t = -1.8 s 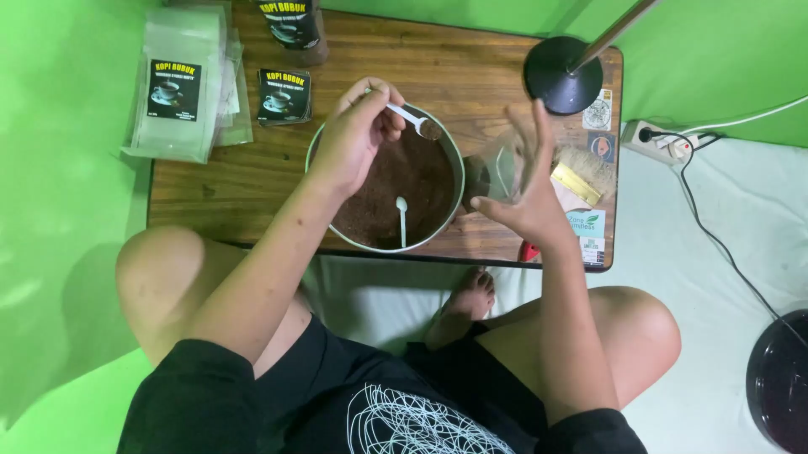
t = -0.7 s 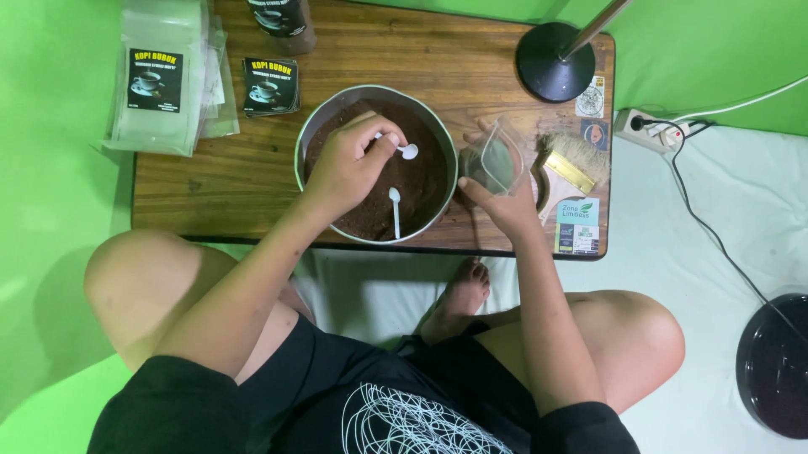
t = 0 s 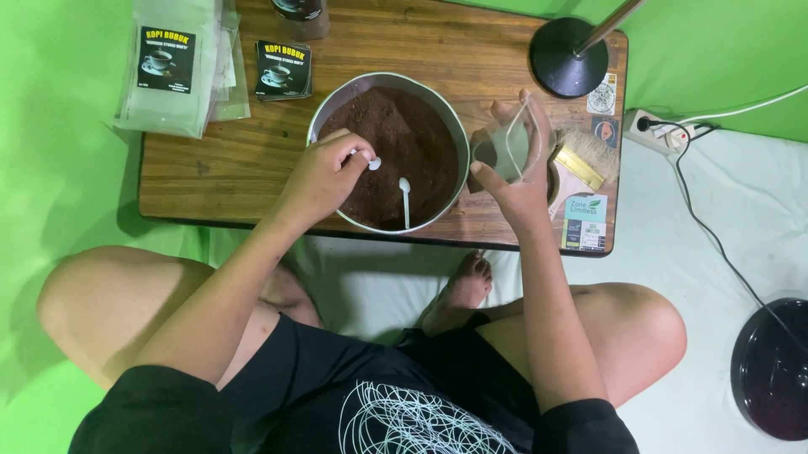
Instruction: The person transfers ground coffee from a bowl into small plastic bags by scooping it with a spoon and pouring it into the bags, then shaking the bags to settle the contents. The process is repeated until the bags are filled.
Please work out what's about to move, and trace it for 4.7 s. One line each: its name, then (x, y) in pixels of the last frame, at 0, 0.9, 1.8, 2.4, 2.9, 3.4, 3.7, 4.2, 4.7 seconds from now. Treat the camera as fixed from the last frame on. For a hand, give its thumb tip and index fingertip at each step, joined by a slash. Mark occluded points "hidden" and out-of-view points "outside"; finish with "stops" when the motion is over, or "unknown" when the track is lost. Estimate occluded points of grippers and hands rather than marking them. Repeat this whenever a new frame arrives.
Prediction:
smaller white plastic spoon: (405, 202) (405, 202) (408, 151) (391, 146) (400, 146) (396, 136) (397, 134) (398, 157) (395, 178)
left hand: (367, 155)/(373, 162) (389, 178)/(379, 179) (377, 133)/(368, 144) (371, 121)/(357, 129) (376, 132)/(367, 138) (367, 117)/(362, 115) (375, 139)/(366, 146) (379, 155)/(372, 157) (372, 140)/(363, 146)
right hand: (467, 165)/(529, 93) (423, 202)/(412, 191) (423, 175)/(419, 157) (392, 150)/(390, 142) (401, 155)/(402, 147) (407, 149)/(402, 138) (403, 143)/(402, 135) (403, 166)/(402, 159) (399, 183)/(403, 182)

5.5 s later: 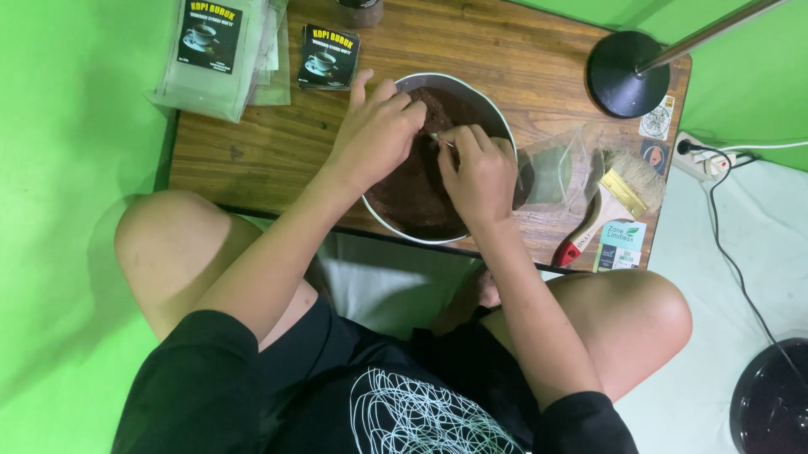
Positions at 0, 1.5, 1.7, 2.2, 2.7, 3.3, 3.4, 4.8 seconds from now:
larger white plastic measuring spoon: hidden hidden hidden hidden hidden (417, 142) (416, 141) (497, 117)
smaller white plastic spoon: (444, 141) (445, 190) (443, 179) (447, 151) (443, 165) (460, 165) (462, 164) (452, 213)
left hand: (411, 122)/(410, 125) (424, 171)/(416, 178) (426, 154)/(418, 162) (424, 132)/(417, 141) (424, 148)/(415, 158) (415, 126)/(423, 136) (412, 122)/(421, 130) (483, 92)/(492, 102)
right hand: (448, 145)/(448, 140) (444, 196)/(450, 190) (444, 187)/(451, 181) (454, 161)/(455, 156) (447, 176)/(447, 168) (464, 169)/(460, 162) (464, 167)/(460, 161) (504, 197)/(568, 115)

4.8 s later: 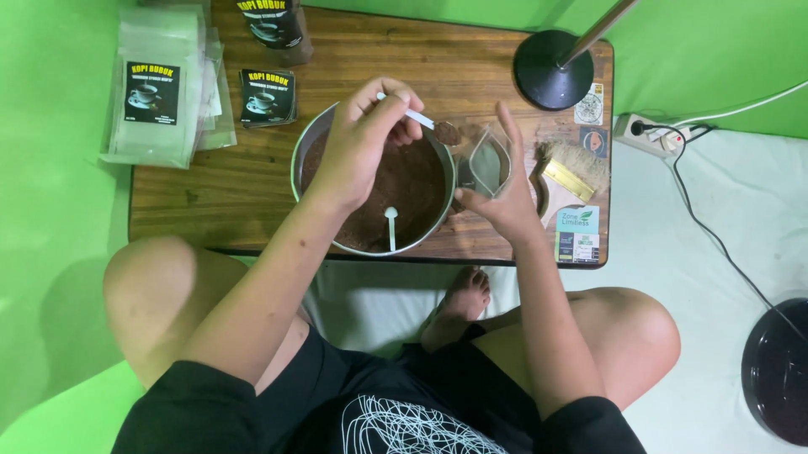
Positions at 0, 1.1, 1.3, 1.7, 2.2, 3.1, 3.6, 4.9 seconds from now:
larger white plastic measuring spoon: (423, 121) (394, 140) (375, 147) (369, 157) hidden hidden (367, 126) hidden
smaller white plastic spoon: (391, 228) (391, 228) (391, 228) (391, 228) (391, 228) (393, 210) (386, 136) (396, 176)
open clear plastic pouch with some coffee: (482, 165) (505, 170) (489, 162) (492, 158) (494, 167) stops
left hand: (404, 101)/(416, 108) (384, 130)/(397, 134) (365, 138)/(379, 141) (365, 152)/(377, 155) (365, 155)/(364, 161) (367, 142)/(356, 149) (374, 136)/(369, 141) (377, 176)/(368, 189)
right hand: (454, 195)/(502, 108) (470, 187)/(514, 125) (455, 195)/(516, 119) (457, 191)/(513, 114) (466, 207)/(552, 113) (394, 228)/(397, 217) (394, 156)/(392, 149) (400, 182)/(400, 181)

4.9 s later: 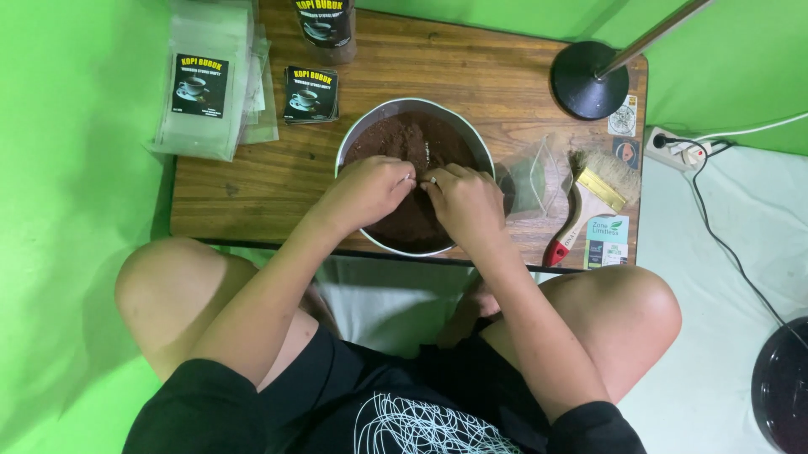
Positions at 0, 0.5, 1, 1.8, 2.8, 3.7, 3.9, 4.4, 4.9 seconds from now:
smaller white plastic spoon: (431, 180) (428, 148) (442, 183) (433, 179) (431, 180) (429, 165) (424, 147) (432, 172) (441, 185)
left hand: (409, 178)/(398, 190) (405, 152)/(409, 144) (397, 172)/(386, 180) (414, 163)/(406, 174) (392, 173)/(385, 178) (397, 143)/(392, 149) (407, 136)/(413, 130) (395, 154)/(390, 157) (408, 186)/(404, 200)
right hand: (430, 185)/(430, 185) (434, 163)/(424, 153) (445, 190)/(443, 186) (436, 187)/(434, 181) (436, 187)/(435, 182) (433, 175)/(427, 166) (428, 169)/(420, 159) (439, 175)/(434, 171) (437, 194)/(438, 186)

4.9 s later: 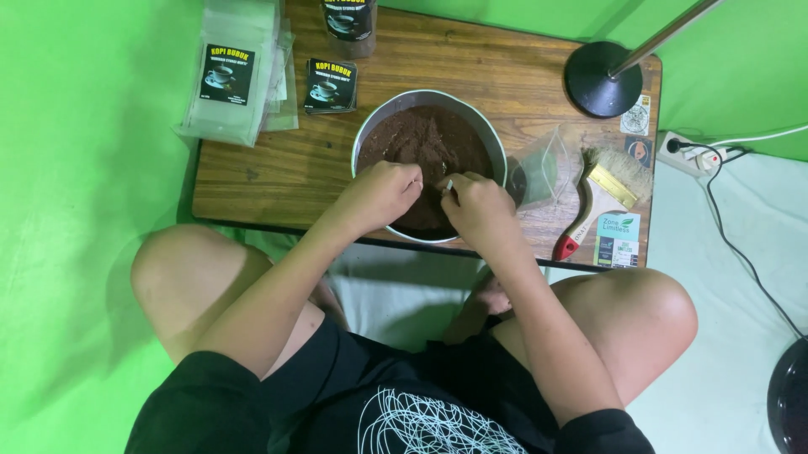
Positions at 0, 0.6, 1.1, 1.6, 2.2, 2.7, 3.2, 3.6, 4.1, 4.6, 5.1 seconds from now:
larger white plastic measuring spoon: hidden (409, 169) (413, 136) (412, 150) (410, 167) (413, 159) (398, 142) (405, 133) (466, 126) hidden hidden
smaller white plastic spoon: (448, 185) (440, 185) (434, 168) (441, 176) (443, 177) (446, 174) (441, 198) (436, 216) (430, 221) stops
left hand: (416, 186)/(411, 199) (413, 167)/(412, 173) (410, 145)/(410, 150) (399, 156)/(395, 158) (409, 152)/(415, 160) (404, 141)/(413, 147) (387, 126)/(396, 131) (392, 115)/(401, 122) (450, 100)/(460, 108) (537, 176)/(541, 185) (390, 158)/(393, 159)
right hand: (444, 194)/(445, 186) (437, 195)/(432, 188) (436, 171)/(430, 166) (442, 181)/(441, 176) (443, 186)/(430, 178) (448, 180)/(434, 170) (440, 213)/(433, 205) (425, 231)/(426, 194) (498, 225)/(586, 133) (488, 198)/(535, 135) (514, 229)/(617, 136)

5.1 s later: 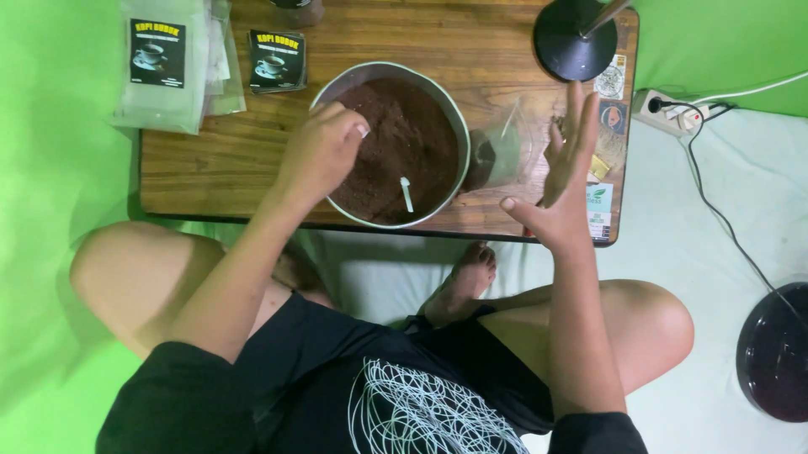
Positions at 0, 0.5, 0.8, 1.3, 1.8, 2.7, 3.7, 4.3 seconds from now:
larger white plastic measuring spoon: hidden hidden hidden hidden hidden hidden (366, 136) (349, 111)
smaller white plastic spoon: (407, 194) (407, 185) (408, 186) (391, 168) (407, 118) (399, 158) (397, 145) (397, 184)
left hand: (360, 131)/(364, 131) (382, 142)/(381, 142) (380, 140)/(378, 141) (385, 125)/(382, 130) (381, 123)/(378, 128) (374, 141)/(368, 152) (359, 109)/(369, 120) (337, 90)/(350, 98)
right hand: (493, 200)/(597, 92) (407, 199)/(409, 185) (400, 205)/(405, 193) (399, 173)/(396, 167) (406, 133)/(401, 127) (407, 163)/(406, 161) (396, 147)/(390, 140) (401, 199)/(396, 196)

